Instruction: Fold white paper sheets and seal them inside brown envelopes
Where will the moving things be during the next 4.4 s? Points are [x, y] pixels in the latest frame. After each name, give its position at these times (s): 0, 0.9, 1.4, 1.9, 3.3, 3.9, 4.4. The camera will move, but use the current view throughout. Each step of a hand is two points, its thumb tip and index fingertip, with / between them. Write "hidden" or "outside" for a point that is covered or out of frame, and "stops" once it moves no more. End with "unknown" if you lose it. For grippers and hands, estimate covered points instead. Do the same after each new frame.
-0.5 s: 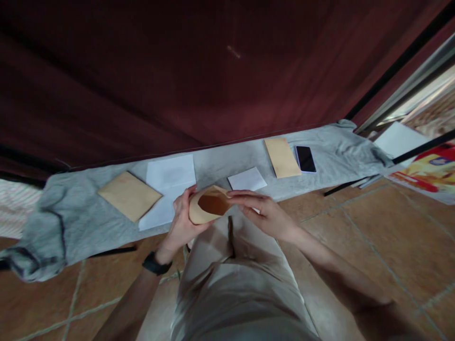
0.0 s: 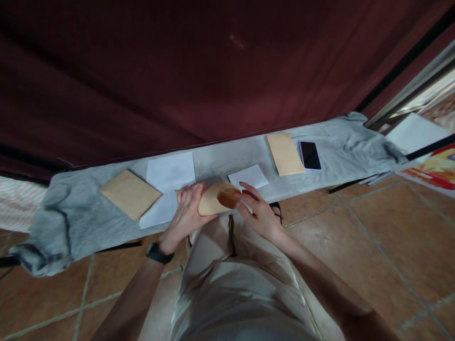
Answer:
brown envelope: [208, 199] [199, 197] [199, 198] [198, 198] [212, 194] [216, 192] [218, 193]
folded white paper: [248, 178] [246, 180] [251, 181] [247, 188] [238, 188] [239, 188] [241, 190]
left hand: [216, 215]/[205, 184] [212, 210]/[211, 182] [211, 209]/[211, 182] [211, 209]/[211, 183] [221, 208]/[222, 181] [225, 207]/[225, 180] [229, 207]/[230, 181]
right hand: [239, 207]/[230, 196] [257, 181]/[263, 175] [265, 186]/[263, 184] [262, 191]/[260, 190] [245, 196]/[243, 204] [245, 194]/[241, 194] [247, 197]/[244, 196]

